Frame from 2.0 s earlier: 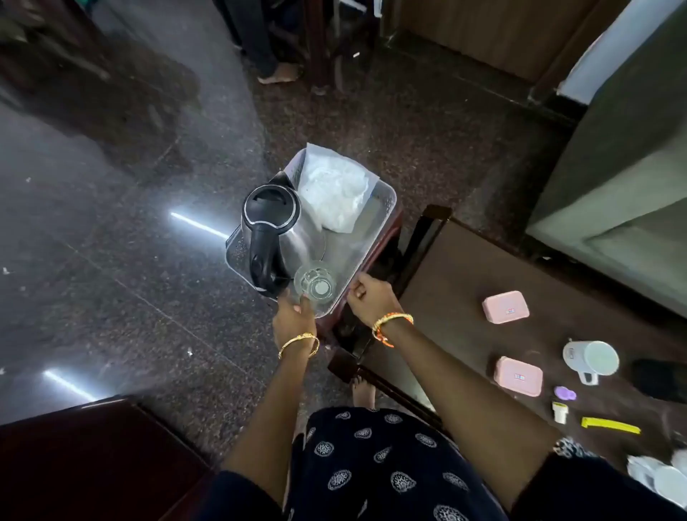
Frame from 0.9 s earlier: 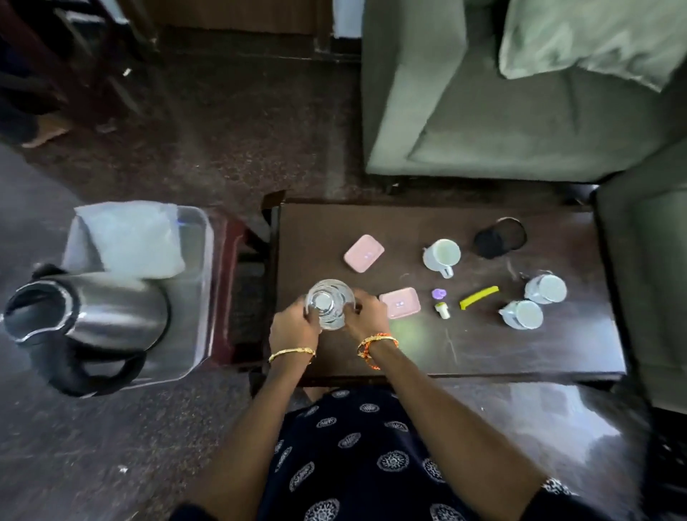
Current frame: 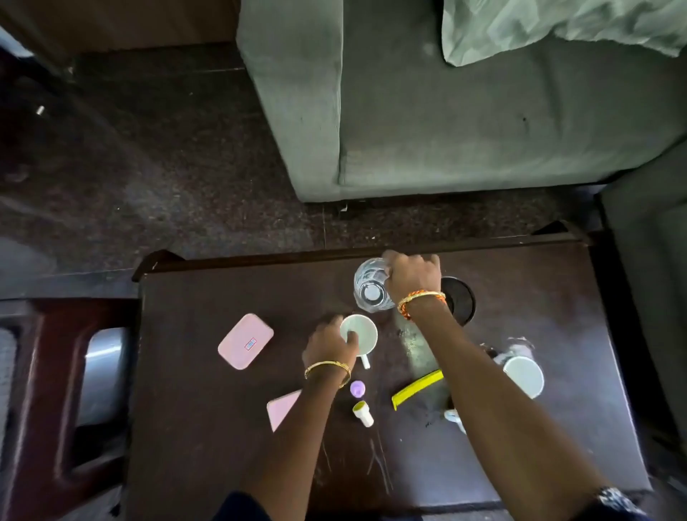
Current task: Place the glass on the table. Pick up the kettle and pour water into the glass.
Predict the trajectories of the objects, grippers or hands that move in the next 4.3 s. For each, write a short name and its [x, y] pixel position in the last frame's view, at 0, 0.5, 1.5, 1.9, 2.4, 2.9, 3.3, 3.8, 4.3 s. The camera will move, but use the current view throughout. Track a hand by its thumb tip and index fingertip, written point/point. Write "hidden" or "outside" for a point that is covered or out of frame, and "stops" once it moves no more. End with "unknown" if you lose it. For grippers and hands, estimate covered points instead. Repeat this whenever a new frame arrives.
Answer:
clear drinking glass: [375, 285] [373, 314] stops
steel kettle with black handle: outside outside outside outside outside [120, 424] [351, 399] [438, 393] [455, 397]
white mug: [357, 335] [334, 356] stops
left hand: [349, 330]/[340, 319] [317, 354]/[312, 355] outside outside outside outside [266, 425]/[305, 428] [359, 396]/[405, 413] [371, 405]/[420, 434]
right hand: [394, 271]/[387, 263] [396, 304]/[383, 295] outside outside outside outside outside [461, 414]/[493, 485] [440, 366]/[471, 428]

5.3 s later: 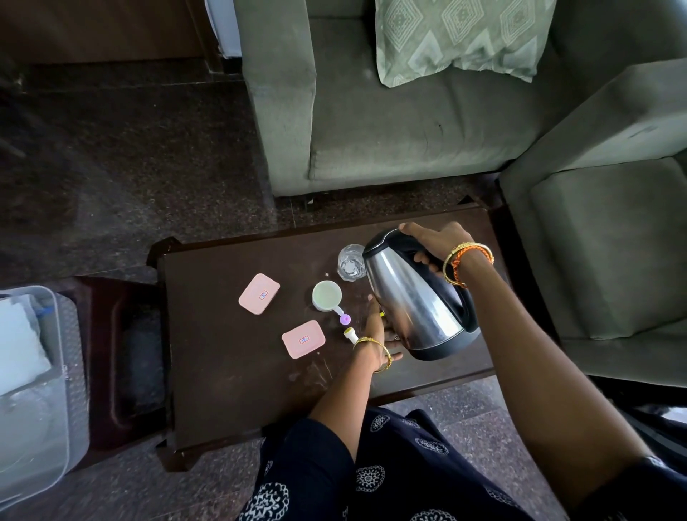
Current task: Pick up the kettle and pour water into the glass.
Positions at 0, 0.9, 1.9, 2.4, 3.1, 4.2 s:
steel kettle with black handle: [416, 295] [428, 300] [425, 300] [399, 316] [223, 378] outside
left hand: [369, 294]/[402, 314] [380, 299]/[412, 322] [379, 297]/[410, 321] [359, 304]/[363, 320] [172, 418]/[179, 420] outside
right hand: [401, 221]/[414, 252] [415, 218]/[430, 251] [423, 225]/[434, 261] [442, 293]/[430, 326] [241, 392]/[263, 414] outside

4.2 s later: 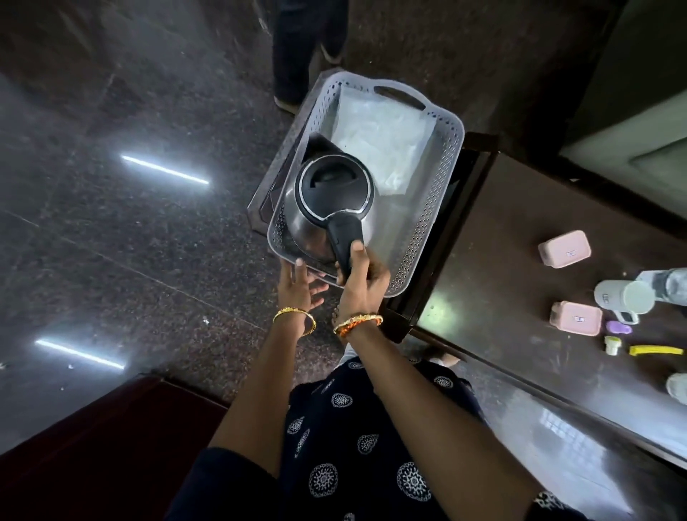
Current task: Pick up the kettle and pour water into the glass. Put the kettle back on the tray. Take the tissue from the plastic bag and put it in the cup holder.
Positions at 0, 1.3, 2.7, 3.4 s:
steel kettle with black handle: [331, 209] [356, 226] stops
clear zip bag with blue seal: [382, 137] [383, 146] [646, 381] outside
left hand: [299, 259]/[299, 256] [376, 137]/[357, 132] [670, 395]/[667, 387] outside
right hand: [353, 237]/[340, 259] [403, 145]/[409, 145] [676, 398]/[675, 390] outside

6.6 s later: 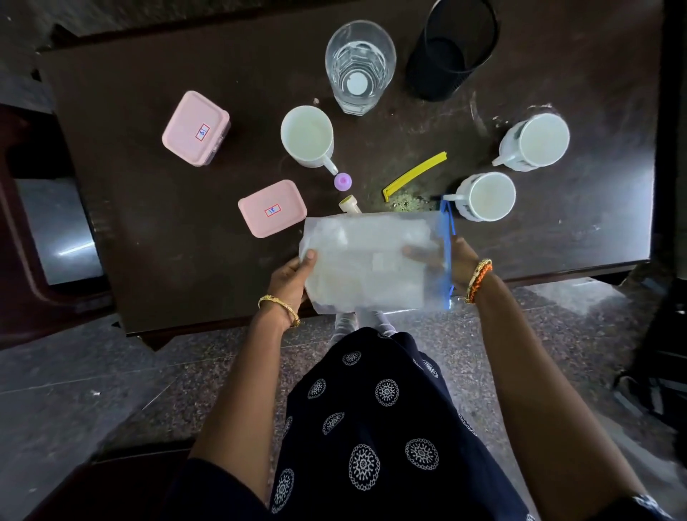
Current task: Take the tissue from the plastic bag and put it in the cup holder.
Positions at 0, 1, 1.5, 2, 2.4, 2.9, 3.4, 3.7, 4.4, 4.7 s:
clear zip bag with blue seal: [376, 261] [338, 273] [338, 288] stops
white tissue: hidden [466, 274] [433, 269] [390, 266] [376, 272] [365, 260] [366, 244] [368, 226] [399, 222] [445, 173]
left hand: [314, 253]/[323, 257] [297, 267]/[275, 265] [420, 215]/[418, 236] [373, 244]/[387, 241] [364, 219]/[379, 225] [342, 188]/[373, 210] [354, 235]/[367, 224] [353, 203]/[369, 194] [368, 182]/[326, 149] [409, 195]/[431, 156]
right hand: [401, 253]/[406, 248] [475, 261]/[485, 259] [428, 248]/[433, 240] [431, 214]/[433, 205] [395, 220]/[399, 220] [368, 211]/[364, 207] [400, 262]/[425, 197] [407, 201]/[403, 190] [409, 224]/[432, 189] [450, 192]/[521, 126]

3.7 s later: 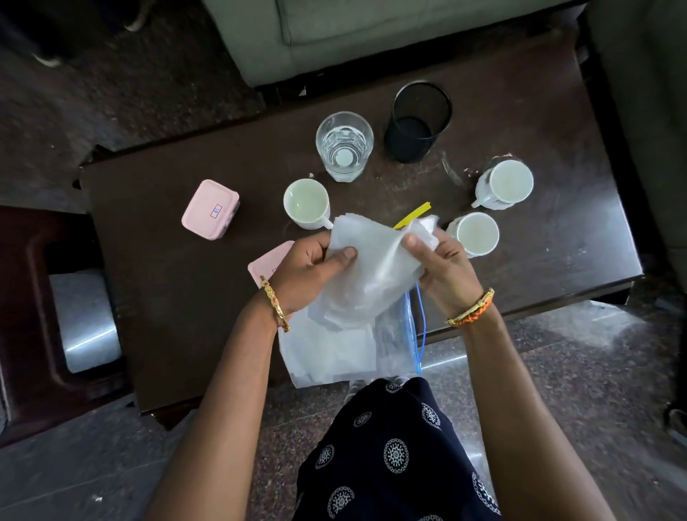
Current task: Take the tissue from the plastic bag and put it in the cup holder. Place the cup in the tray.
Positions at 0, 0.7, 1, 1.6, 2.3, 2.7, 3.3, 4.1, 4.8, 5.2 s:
white tissue: [368, 269] [396, 264] [428, 216] [456, 55] [434, 87] [427, 99] [430, 83] stops
left hand: [351, 249]/[365, 240] [363, 231]/[323, 209] [401, 238]/[413, 202] [407, 110]/[423, 39] [415, 120]/[405, 68] [405, 106]/[393, 105] [410, 122]/[387, 107] [359, 309]/[331, 305] [494, 253]/[479, 214] [480, 241]/[480, 206]
right hand: [399, 241]/[394, 234] [405, 263]/[421, 232] [436, 231]/[485, 170] [470, 58]/[473, 61] [438, 111]/[443, 104] [448, 94]/[447, 96] [456, 85]/[472, 70] [375, 306]/[372, 287] [491, 179]/[511, 160] [481, 185]/[498, 158]

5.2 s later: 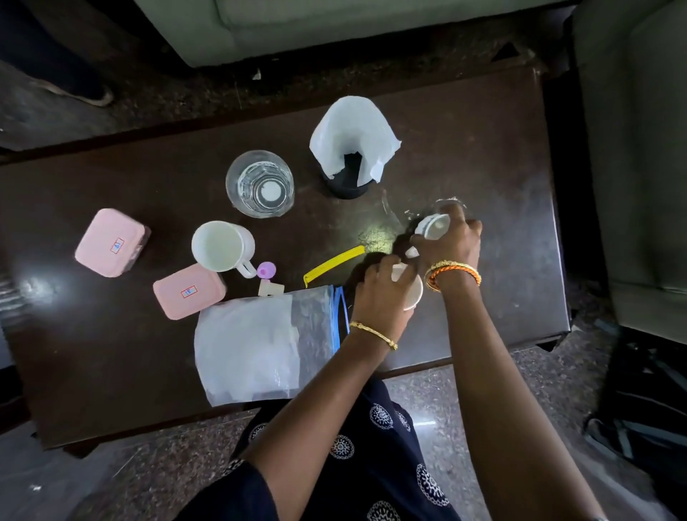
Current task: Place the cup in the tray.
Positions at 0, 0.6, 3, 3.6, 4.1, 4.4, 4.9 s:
white mug: [404, 286] [168, 331] outside hidden hidden hidden hidden
white mug: [434, 230] [270, 285] outside hidden hidden hidden hidden
small pink lidded box: [112, 243] [112, 243] [112, 243] [112, 243] [115, 240] [132, 244] [121, 245]
left hand: [410, 296]/[414, 259] [202, 338]/[152, 301] outside [108, 323]/[97, 309] [109, 253]/[78, 247] [127, 258]/[91, 251] [191, 241]/[194, 229]
right hand: [417, 236]/[439, 207] [220, 319]/[251, 280] outside [172, 319]/[175, 326] [220, 285]/[224, 292] [226, 277]/[226, 285] [238, 249]/[250, 263]

